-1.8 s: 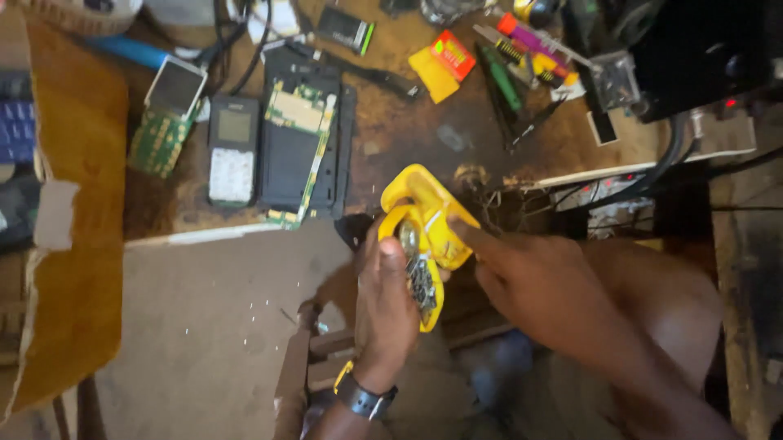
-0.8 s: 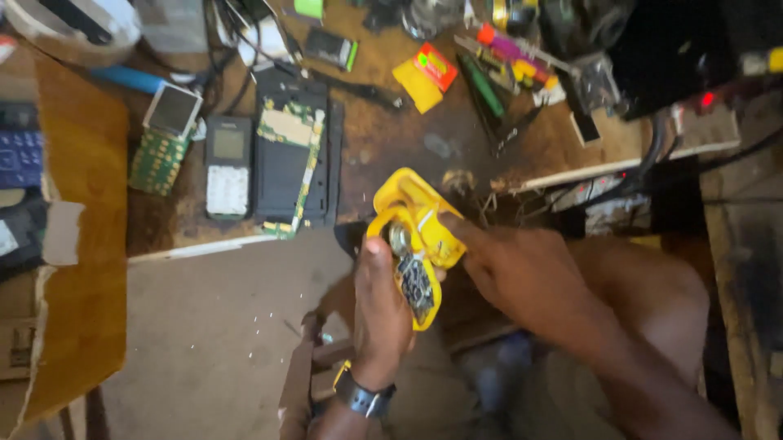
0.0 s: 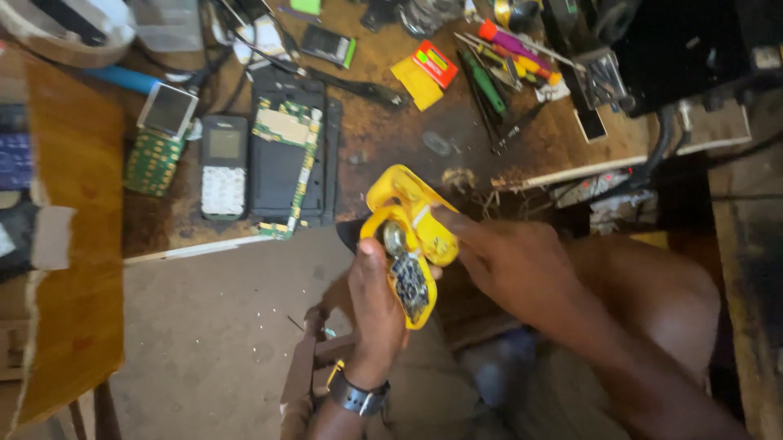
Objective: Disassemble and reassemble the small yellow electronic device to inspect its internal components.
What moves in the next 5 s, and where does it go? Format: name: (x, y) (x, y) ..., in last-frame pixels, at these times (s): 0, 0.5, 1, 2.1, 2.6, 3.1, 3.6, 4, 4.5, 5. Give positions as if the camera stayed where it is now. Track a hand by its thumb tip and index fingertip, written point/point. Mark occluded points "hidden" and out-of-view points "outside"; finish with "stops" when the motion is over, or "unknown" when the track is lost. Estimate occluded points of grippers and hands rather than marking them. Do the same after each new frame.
yellow portable radio: (409, 248) (418, 246) (421, 246) (418, 252) (417, 257) (411, 253) (390, 243) (392, 241) (385, 246) (378, 245)
yellow toothbrush: (428, 205) (448, 208) (451, 217) (499, 175) (551, 136) (540, 94) (530, 55) stops
grey oval rubber piece: (437, 143) (437, 143) (437, 143) (437, 143) (437, 143) (437, 143) (438, 146) (435, 169) (410, 186) (458, 218)
left hand: (364, 247)/(414, 233) (377, 249)/(406, 215) (392, 248)/(408, 208) (380, 256)/(398, 214) (382, 262)/(399, 219) (378, 267)/(389, 211) (354, 267)/(367, 206) (353, 265)/(369, 206) (359, 301)/(364, 213) (354, 292)/(362, 213)
right hand: (465, 250)/(435, 208) (499, 244)/(467, 216) (490, 258)/(462, 235) (524, 223)/(514, 180) (582, 181)/(557, 128) (505, 90)/(491, 94) (447, 155)/(430, 131) (441, 162)/(420, 158) (421, 184)/(399, 168) (452, 217)/(429, 220)

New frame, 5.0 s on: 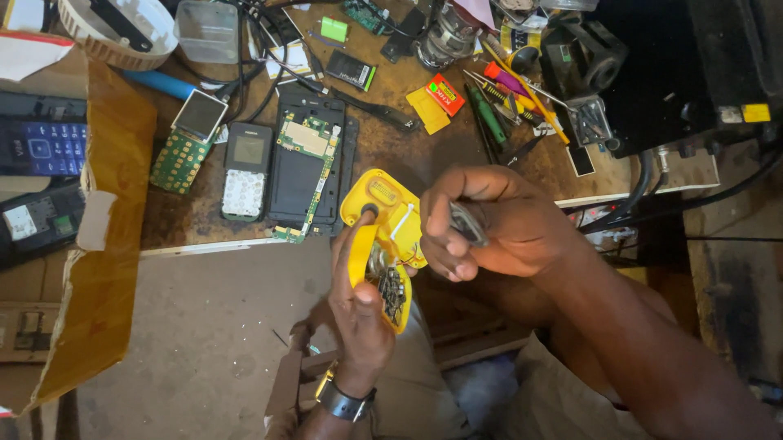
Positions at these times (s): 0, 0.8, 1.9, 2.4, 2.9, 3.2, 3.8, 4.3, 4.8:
grey oval rubber piece: (466, 224) (377, 198) (382, 198) (384, 201) (380, 203) (387, 199) stops
left hand: (360, 293)/(368, 222) (356, 308)/(367, 225) (369, 313)/(372, 229) (368, 312)/(374, 228) (368, 311)/(375, 227) (370, 310)/(374, 229) (369, 308)/(372, 225) (367, 307)/(370, 226) (367, 314)/(374, 228)
right hand: (457, 226)/(436, 227) (387, 187)/(382, 185) (401, 199)/(416, 204) (395, 204)/(415, 197) (390, 220)/(396, 202) (404, 209)/(403, 199) (401, 202)/(407, 204) (401, 202)/(409, 209) (403, 196)/(424, 207)

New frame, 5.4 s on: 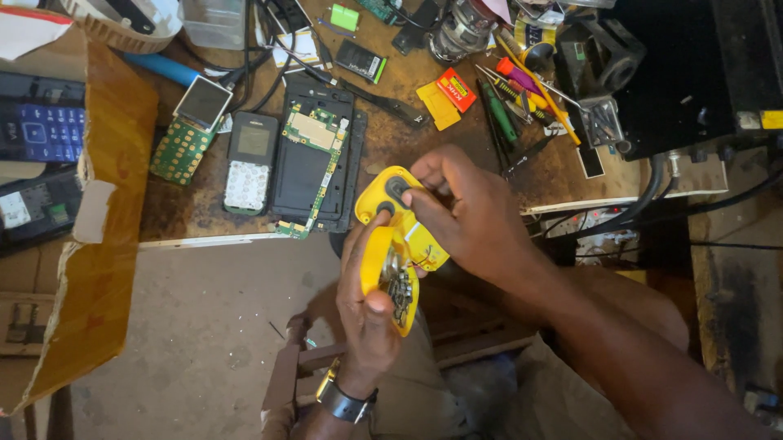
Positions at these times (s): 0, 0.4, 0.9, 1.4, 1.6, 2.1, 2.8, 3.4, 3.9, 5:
yellow portable radio: (395, 252) (394, 253) (390, 251) (378, 262) (377, 263) (373, 262) (372, 262) (364, 265) (351, 267) (362, 266)
grey oval rubber piece: (399, 191) (396, 192) (414, 189) (394, 230) hidden hidden hidden hidden hidden hidden
left hand: (373, 303)/(383, 221) (344, 296)/(377, 219) (330, 274)/(371, 222) (344, 258)/(365, 215) (332, 254)/(356, 217) (350, 267)/(366, 216) (335, 272)/(366, 215) (369, 266)/(361, 210) (325, 270)/(356, 205) (379, 263)/(378, 219)
right hand: (410, 195)/(418, 179) (416, 199)/(405, 195) (433, 207)/(429, 200) (408, 268)/(405, 246) (396, 277)/(404, 248) (389, 289)/(392, 254) (384, 298)/(389, 259) (389, 295)/(397, 252) (401, 280)/(390, 282) (476, 82)/(470, 82)

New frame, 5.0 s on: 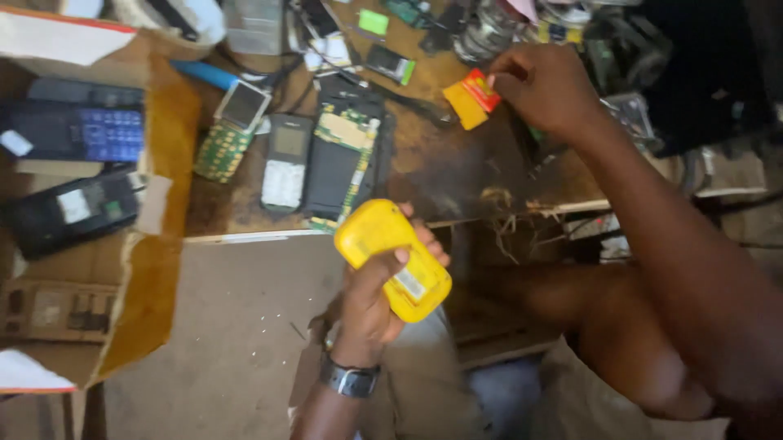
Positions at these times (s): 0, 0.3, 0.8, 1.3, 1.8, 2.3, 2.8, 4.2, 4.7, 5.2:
yellow portable radio: (391, 259) (388, 249) (382, 251) (395, 253) (392, 255) (391, 255) (392, 255) (389, 258) (377, 253) (394, 232)
red battery: (481, 89) (484, 85) (508, 71) (519, 171) (422, 253) (408, 265) (411, 273) (398, 277) (395, 262) (378, 280)
left hand: (409, 256)/(406, 214) (381, 256)/(402, 205) (362, 246)/(400, 208) (361, 237)/(421, 196) (356, 234)/(418, 199) (359, 238)/(422, 201) (359, 234)/(422, 203) (358, 232)/(418, 207) (330, 226)/(400, 201) (379, 237)/(380, 183)
right hand: (500, 76)/(494, 76) (490, 95)/(493, 69) (520, 72)/(519, 59) (527, 180)/(497, 143) (434, 264)/(420, 248) (428, 275)/(411, 264) (425, 282)/(412, 265) (409, 289)/(405, 256) (398, 294)/(403, 270) (412, 295)/(412, 243)

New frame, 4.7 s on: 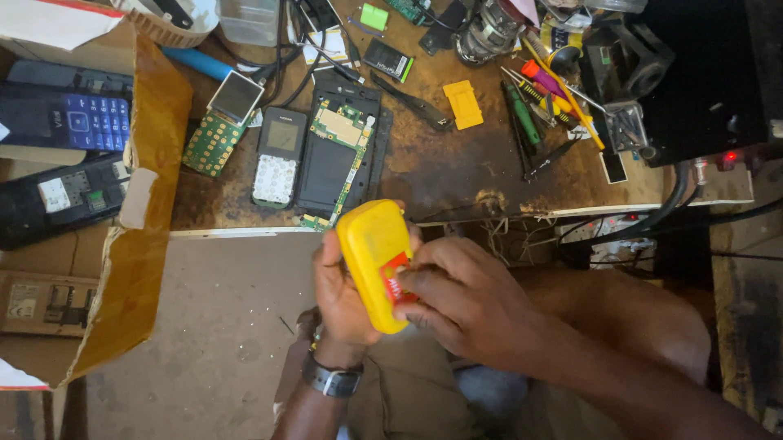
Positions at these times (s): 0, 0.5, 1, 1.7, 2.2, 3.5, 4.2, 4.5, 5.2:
yellow portable radio: (376, 264) (393, 244) (406, 231) (426, 235) (417, 231) stops
red battery: (396, 280) (376, 300) hidden hidden hidden hidden hidden hidden hidden
left hand: (329, 235)/(400, 212) (379, 249)/(381, 192) (394, 240)/(395, 197) (427, 250)/(410, 202) (415, 248)/(387, 188) (425, 242)/(384, 190) stops
right hand: (396, 307)/(401, 283) (410, 309)/(411, 255) (460, 264)/(431, 222) (495, 222)/(465, 200) (484, 228)/(453, 215) (473, 250)/(447, 204) stops

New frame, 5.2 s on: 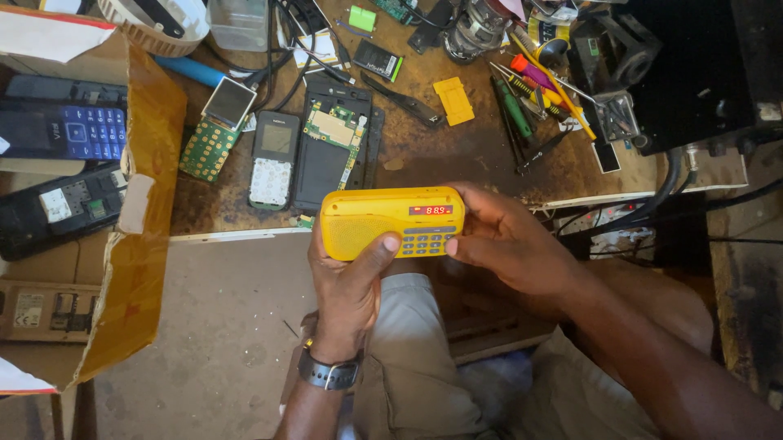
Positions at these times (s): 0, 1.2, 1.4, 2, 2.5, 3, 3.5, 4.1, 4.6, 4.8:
yellow portable radio: (393, 224) (395, 224) (395, 223) (396, 226) (392, 226) (384, 225) (374, 222) (386, 230) (376, 232) (378, 232)
left hand: (396, 239)/(358, 190) (398, 237)/(362, 188) (398, 240)/(361, 187) (398, 246)/(362, 189) (395, 242)/(357, 186) (381, 241)/(352, 184) (376, 241)/(342, 186) (394, 249)/(362, 197) (371, 248)/(344, 191) (374, 247)/(346, 190)
right hand: (445, 250)/(419, 200) (438, 250)/(427, 203) (437, 249)/(427, 202) (435, 250)/(428, 201) (433, 255)/(425, 207) (425, 252)/(417, 210) (415, 249)/(407, 205) (422, 263)/(410, 221) (412, 268)/(406, 230) (418, 266)/(402, 230)

